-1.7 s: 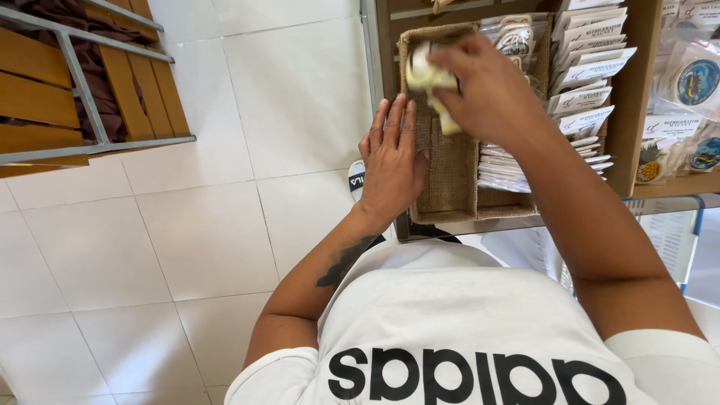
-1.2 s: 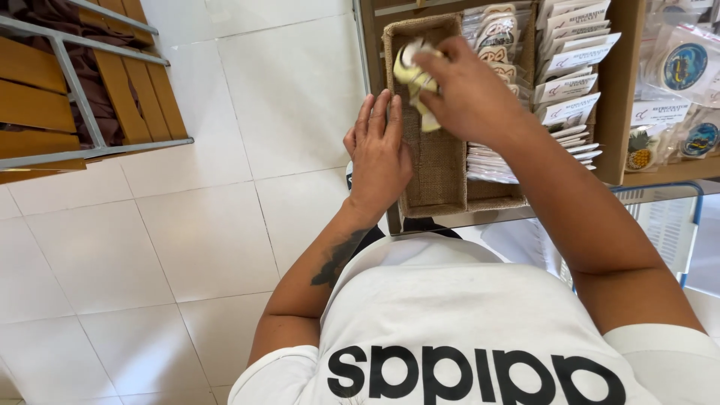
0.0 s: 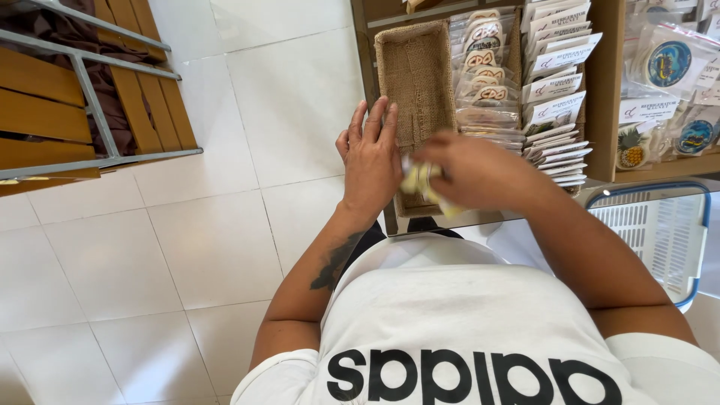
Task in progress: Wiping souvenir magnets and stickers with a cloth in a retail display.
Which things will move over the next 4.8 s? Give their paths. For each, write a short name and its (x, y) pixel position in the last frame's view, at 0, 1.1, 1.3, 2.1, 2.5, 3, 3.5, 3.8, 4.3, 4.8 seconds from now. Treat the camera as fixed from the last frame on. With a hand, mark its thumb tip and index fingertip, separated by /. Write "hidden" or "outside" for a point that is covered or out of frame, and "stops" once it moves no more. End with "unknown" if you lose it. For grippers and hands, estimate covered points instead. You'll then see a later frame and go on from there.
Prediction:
yellow and white patterned cloth: (425, 183) (400, 57) (397, 64) (402, 51) (441, 107) (411, 86) (414, 152) (402, 61) (415, 184) (433, 178)
left hand: (392, 142)/(395, 107) (394, 130)/(381, 90) (394, 129)/(380, 90) (392, 118)/(381, 85) (392, 118)/(381, 86) (391, 117)/(380, 83) (388, 114)/(379, 80) (384, 114)/(377, 80) (385, 113)/(377, 80) (382, 113)/(371, 79)
right hand: (437, 186)/(420, 165) (415, 62)/(404, 37) (412, 67)/(390, 48) (412, 58)/(399, 26) (457, 112)/(441, 83) (421, 93)/(407, 66) (430, 179)/(412, 157) (416, 74)/(403, 45) (436, 211)/(417, 195) (443, 191)/(432, 175)

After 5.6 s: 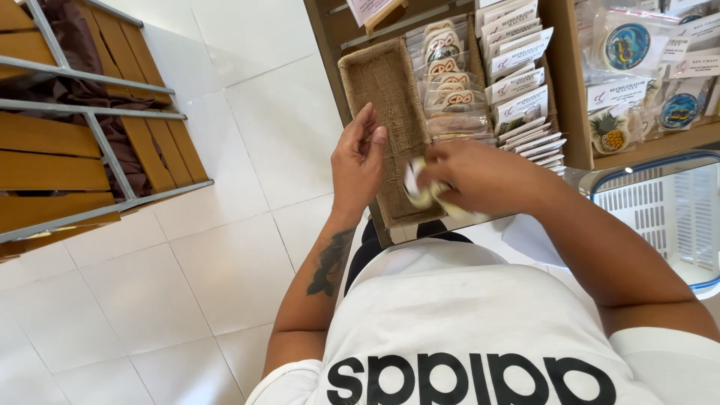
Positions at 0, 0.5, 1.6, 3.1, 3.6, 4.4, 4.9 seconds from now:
yellow and white patterned cloth: (428, 188) (450, 143) (530, 149) (543, 135) (545, 132) (467, 131) (453, 133)
bagged white 'I love' souvenir magnet: hidden hidden hidden hidden (482, 167) (422, 136) (412, 134)
left hand: (382, 130)/(369, 106) (391, 135)/(380, 106) (419, 129)/(420, 106) (462, 187)/(473, 181) (464, 168)/(467, 162) (398, 124)/(411, 109) (389, 121)/(403, 105)
right hand: (446, 196)/(422, 186) (464, 157)/(447, 130) (551, 140)/(536, 114) (574, 126)/(569, 92) (575, 124)/(559, 89) (468, 143)/(462, 110) (449, 143)/(446, 117)

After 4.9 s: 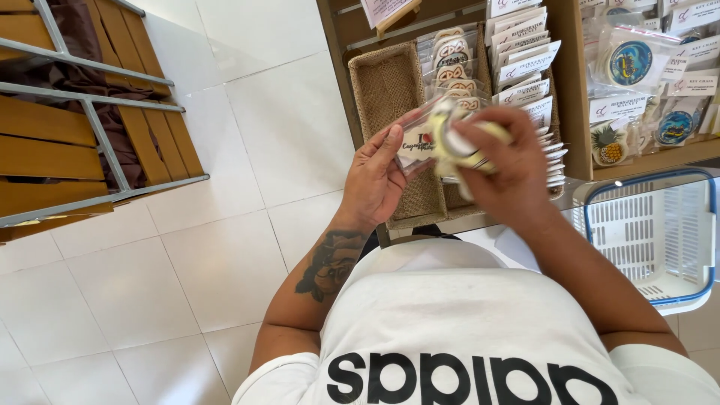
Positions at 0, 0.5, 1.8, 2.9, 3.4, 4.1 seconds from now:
yellow and white patterned cloth: (460, 142) (505, 169) (449, 174) (511, 177) (537, 181) (533, 177)
bagged white 'I love' souvenir magnet: (419, 141) (417, 144) (403, 115) (394, 120) stops
left hand: (397, 127)/(411, 111) (402, 144)/(407, 119) (398, 138)/(390, 122) (415, 155)/(420, 138) (456, 185)/(462, 180) (457, 196)/(466, 188)
right hand: (455, 152)/(454, 126) (498, 170)/(481, 126) (443, 163)/(432, 139) (510, 163)/(499, 141) (531, 172)/(521, 147) (525, 164)/(517, 140)

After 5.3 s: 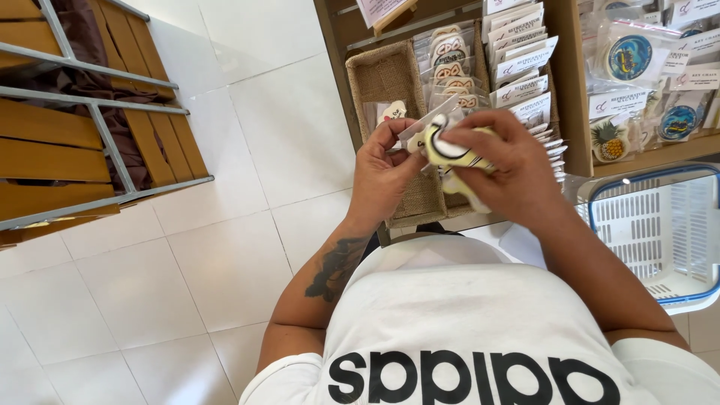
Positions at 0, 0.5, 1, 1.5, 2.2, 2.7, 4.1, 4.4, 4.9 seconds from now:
yellow and white patterned cloth: (454, 153) (468, 145) (451, 155) (487, 129) (445, 161) (448, 207) (421, 177) (441, 181) (536, 159)
bagged white 'I love' souvenir magnet: (425, 133) (425, 136) (423, 131) (428, 139) (410, 130) (398, 124) (394, 118) (392, 120) (388, 116)
left hand: (431, 150)/(417, 124) (427, 153)/(414, 128) (427, 151)/(414, 127) (418, 160)/(408, 129) (423, 164)/(417, 128) (389, 140)/(379, 123) (376, 152)/(391, 134) (389, 151)/(394, 132) (442, 173)/(450, 163)
right hand: (454, 162)/(447, 140) (464, 152)/(458, 130) (450, 166)/(441, 144) (484, 143)/(479, 113) (451, 179)/(431, 145) (432, 205)/(412, 150) (412, 172)/(407, 137) (430, 168)/(420, 145) (529, 148)/(520, 122)

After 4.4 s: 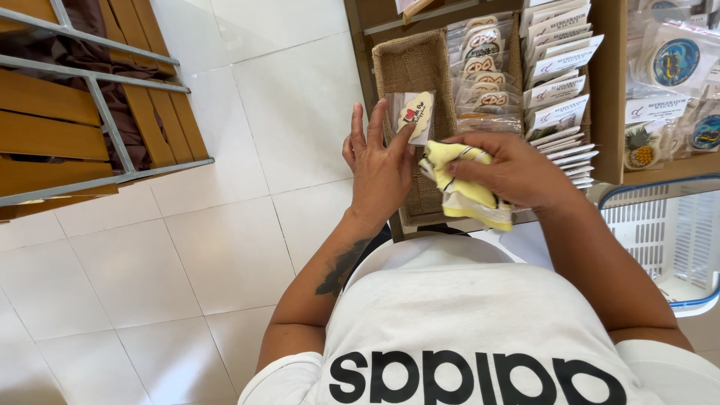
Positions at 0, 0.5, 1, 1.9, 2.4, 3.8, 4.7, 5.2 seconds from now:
yellow and white patterned cloth: (465, 182) (565, 163) (567, 169) (560, 172) (571, 148) (500, 126) (443, 193) (441, 180)
bagged white 'I love' souvenir magnet: hidden hidden hidden hidden (503, 172) (432, 137) (409, 122) (412, 115)
left hand: (408, 148)/(415, 128) (465, 173)/(474, 164) (468, 172)/(479, 161) (466, 175)/(472, 169) (478, 172)/(480, 170) (423, 156)/(401, 115) (405, 142)/(386, 113) (397, 142)/(391, 116)
right hand: (455, 168)/(443, 143) (560, 151)/(550, 123) (560, 158)/(550, 126) (552, 163)/(541, 129) (576, 138)/(573, 100) (488, 125)/(497, 100) (436, 182)/(428, 145) (431, 173)/(426, 137)

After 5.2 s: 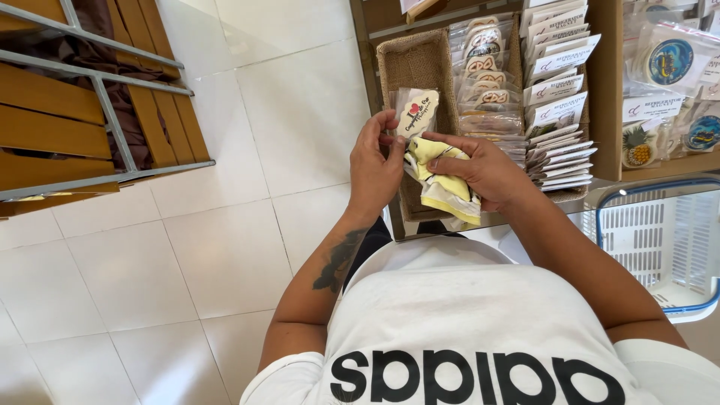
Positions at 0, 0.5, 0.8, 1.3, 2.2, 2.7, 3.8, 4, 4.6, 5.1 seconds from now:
yellow and white patterned cloth: (443, 178) (513, 166) (562, 165) (559, 164) (512, 141) (476, 148) (463, 187) (452, 167) (513, 163) (574, 166)
bagged white 'I love' souvenir magnet: hidden hidden hidden (498, 176) (466, 140) (445, 133) (424, 128) (413, 115) stops
left hand: (401, 140)/(395, 113) (440, 153)/(446, 134) (470, 170)/(479, 162) (472, 180)/(480, 172) (455, 158)/(446, 134) (443, 156)/(435, 133) (410, 156)/(401, 124) (406, 148)/(391, 115) (426, 152)/(430, 126) (473, 167)/(481, 158)
right hand: (433, 170)/(429, 136) (507, 157)/(498, 129) (558, 154)/(552, 127) (553, 156)/(547, 127) (500, 148)/(506, 121) (474, 162)/(468, 136) (452, 178)/(439, 149) (443, 158)/(435, 133) (509, 152)/(497, 126) (569, 155)/(558, 127)

